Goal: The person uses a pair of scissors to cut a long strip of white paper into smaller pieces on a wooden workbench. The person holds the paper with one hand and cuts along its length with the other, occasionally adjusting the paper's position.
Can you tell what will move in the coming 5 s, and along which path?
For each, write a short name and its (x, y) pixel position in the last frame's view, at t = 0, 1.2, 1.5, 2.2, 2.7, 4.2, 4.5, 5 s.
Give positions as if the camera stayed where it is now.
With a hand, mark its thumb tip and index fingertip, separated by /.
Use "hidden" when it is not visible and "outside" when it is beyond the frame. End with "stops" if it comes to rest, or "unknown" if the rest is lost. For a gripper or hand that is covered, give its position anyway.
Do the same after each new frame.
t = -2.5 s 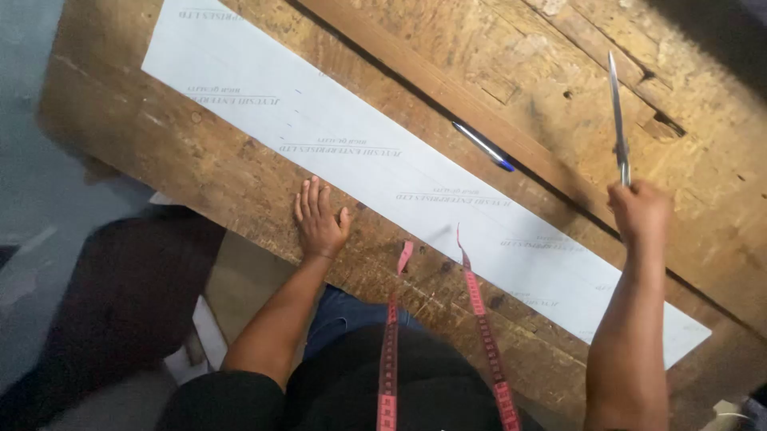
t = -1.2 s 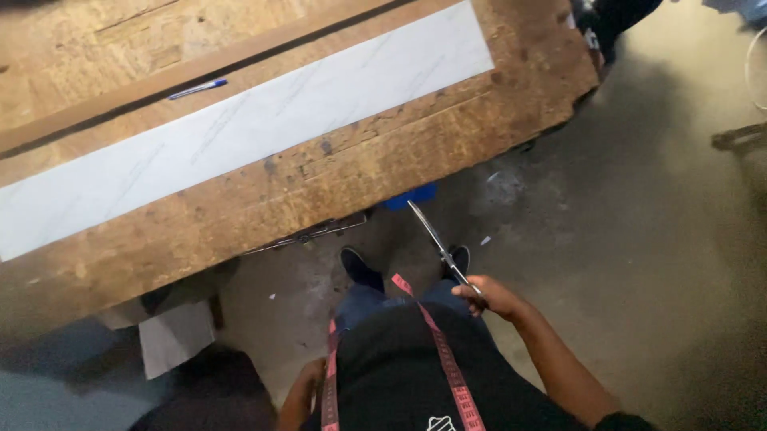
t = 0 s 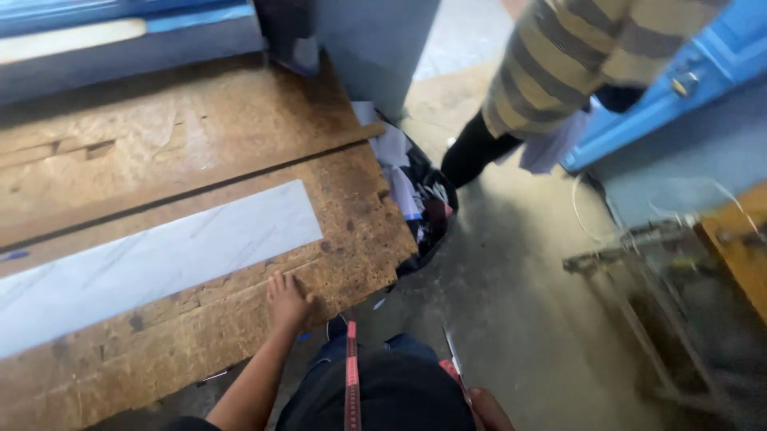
large metal scissors: hidden (403, 198) (373, 208) (354, 210) (351, 214) (339, 222) (327, 226) (323, 228)
long wide white paper sheet: (108, 278) (108, 278) (108, 278) (278, 215) (283, 218) (295, 225) stops
left hand: (313, 297)/(291, 275) (321, 266)/(319, 266) (307, 258)/(313, 263) (328, 232)/(332, 236) stops

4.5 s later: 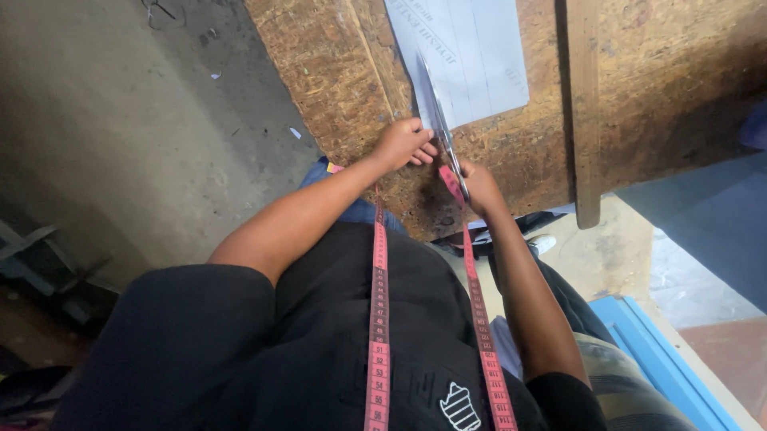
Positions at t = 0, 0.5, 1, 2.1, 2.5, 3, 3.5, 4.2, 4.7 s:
large metal scissors: (446, 135) (442, 129) (433, 104) (420, 55) (416, 38) (405, 4) outside outside outside
long wide white paper sheet: (464, 60) (463, 52) (467, 49) (471, 40) (484, 23) stops
narrow white paper strip: hidden hidden hidden hidden (395, 28) outside outside outside outside
left hand: (433, 133)/(431, 136) (433, 134)/(431, 136) (429, 139)/(432, 142) (431, 138)/(429, 147) (432, 139)/(430, 141) (430, 140)/(428, 145) (433, 146)/(429, 157) (430, 142)/(422, 157) (433, 142)/(420, 158)
right hand: (441, 174)/(449, 178) (435, 168)/(450, 176) (426, 137)/(440, 149) (410, 96)/(429, 108) (403, 81)/(423, 92) (389, 45)/(411, 61) (382, 11)/(408, 28) outside outside

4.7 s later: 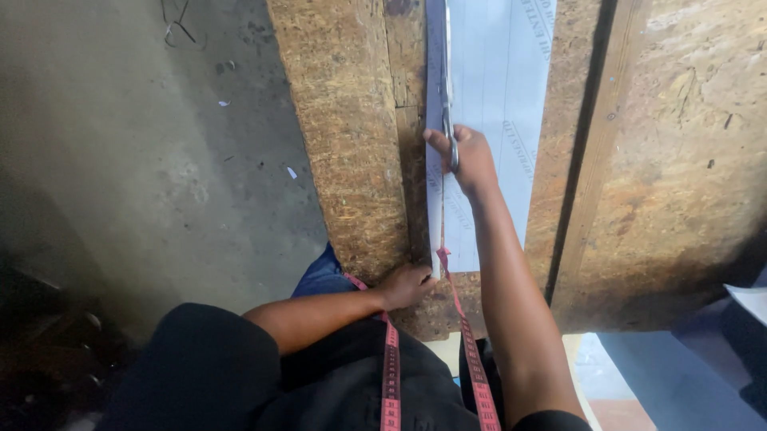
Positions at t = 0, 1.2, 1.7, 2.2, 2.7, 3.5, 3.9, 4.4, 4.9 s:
large metal scissors: (448, 98) (447, 103) (474, 328) (472, 331) (462, 324) (457, 306) (457, 305) (459, 300) (461, 293)
long wide white paper sheet: (497, 108) (497, 108) (497, 108) (497, 108) (494, 269) (500, 290) stops
narrow white paper strip: (434, 114) (431, 105) (428, 188) (421, 215) stops
left hand: (440, 279)/(425, 286) (439, 282)/(431, 284) (422, 272)/(422, 274) (431, 280)/(429, 277) (452, 271)/(447, 268) (452, 275)/(444, 280) (451, 273)/(444, 278) (450, 273)/(444, 277) (449, 272)/(443, 272)
right hand: (423, 134)/(442, 151) (435, 156)/(446, 179) (467, 360)/(469, 363) (465, 364)/(466, 365) (451, 361)/(454, 356) (446, 336)/(450, 335) (445, 334)/(451, 340) (446, 330)/(450, 331) (446, 323)/(452, 328)

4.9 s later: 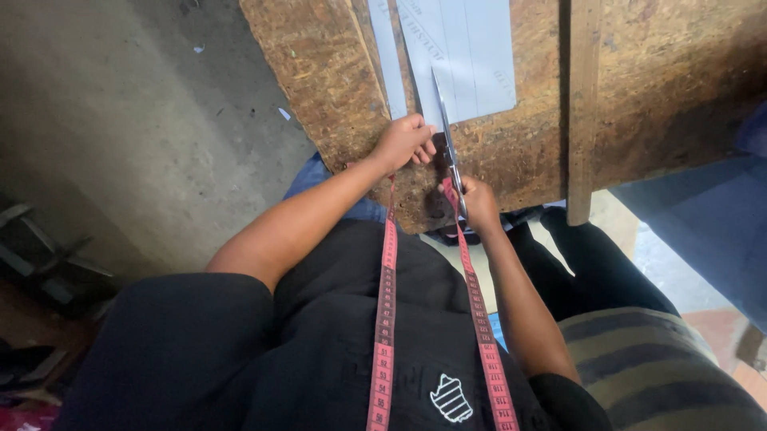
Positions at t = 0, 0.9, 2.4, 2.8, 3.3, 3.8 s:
large metal scissors: (451, 146) (441, 107) (425, 32) (425, 24) outside outside
long wide white paper sheet: (464, 60) (461, 46) outside stops
narrow white paper strip: hidden (420, 60) (408, 17) (408, 8) (403, 0) outside
right hand: (439, 185)/(447, 191) (427, 150)/(439, 157) (409, 73)/(425, 87) (405, 70)/(420, 81) (410, 45)/(421, 58) (390, 8)/(410, 21)

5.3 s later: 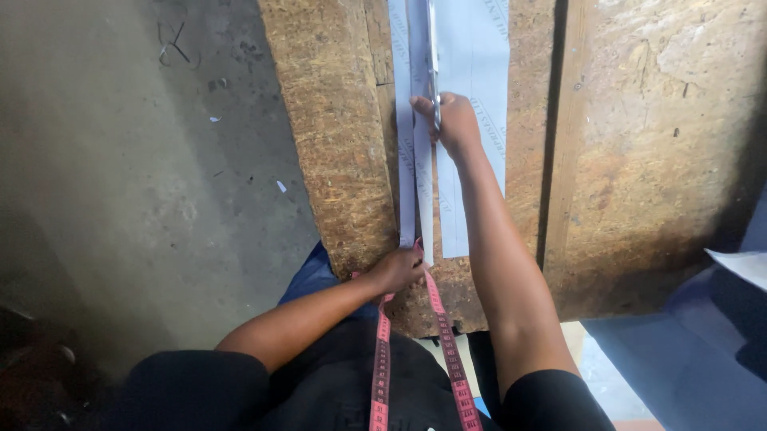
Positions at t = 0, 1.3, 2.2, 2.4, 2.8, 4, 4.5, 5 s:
large metal scissors: (434, 62) (441, 134) (468, 309) (470, 319) (465, 295) (461, 276) (463, 277) (462, 257)
long wide white paper sheet: (473, 96) (473, 96) (473, 96) (512, 281) (515, 277) (501, 252) (495, 239) (491, 230)
narrow white paper strip: (422, 126) (423, 145) (417, 183) (419, 173) stops
left hand: (427, 268)/(419, 273) (429, 268)/(424, 272) (429, 246)/(426, 236) (457, 259)/(448, 252) (454, 258)/(448, 264) (452, 259)/(445, 263) stops
right hand: (411, 98)/(427, 114) (440, 173)/(445, 187) (460, 346)/(462, 345) (462, 353)/(462, 350) (454, 329)/(458, 327) (451, 308)/(457, 310) (449, 307)/(459, 314) (445, 287)/(459, 298)

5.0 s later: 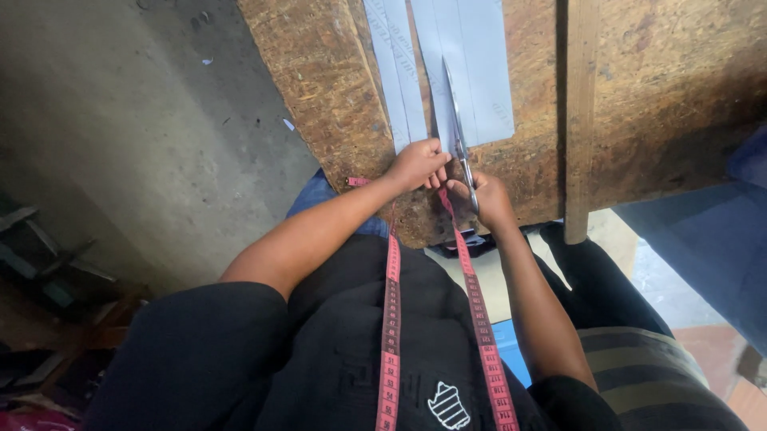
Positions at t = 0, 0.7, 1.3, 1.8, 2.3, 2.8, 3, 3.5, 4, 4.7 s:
large metal scissors: (461, 144) (454, 117) (451, 82) (446, 61) (439, 24) (435, 12) outside outside outside outside
long wide white paper sheet: (467, 72) (464, 55) (467, 32) outside stops
narrow white paper strip: hidden hidden (434, 53) (431, 45) (427, 35) (425, 25) (428, 22) (426, 17) (430, 32) (427, 13)
left hand: (449, 156)/(446, 158) (445, 159)/(445, 162) (445, 162)/(447, 163) (449, 162)/(448, 165) (450, 159)/(445, 170) (451, 161)/(447, 169) (448, 163)/(443, 168) (449, 169)/(444, 172) (447, 167)/(442, 171) (442, 169)/(435, 173)
right hand: (444, 181)/(463, 192) (438, 162)/(457, 172) (436, 130)/(455, 143) (426, 100)/(447, 113) (414, 70)/(437, 87) (416, 59)/(439, 75) (407, 37)/(433, 54) (412, 31)/(432, 44) outside/(426, 7) outside

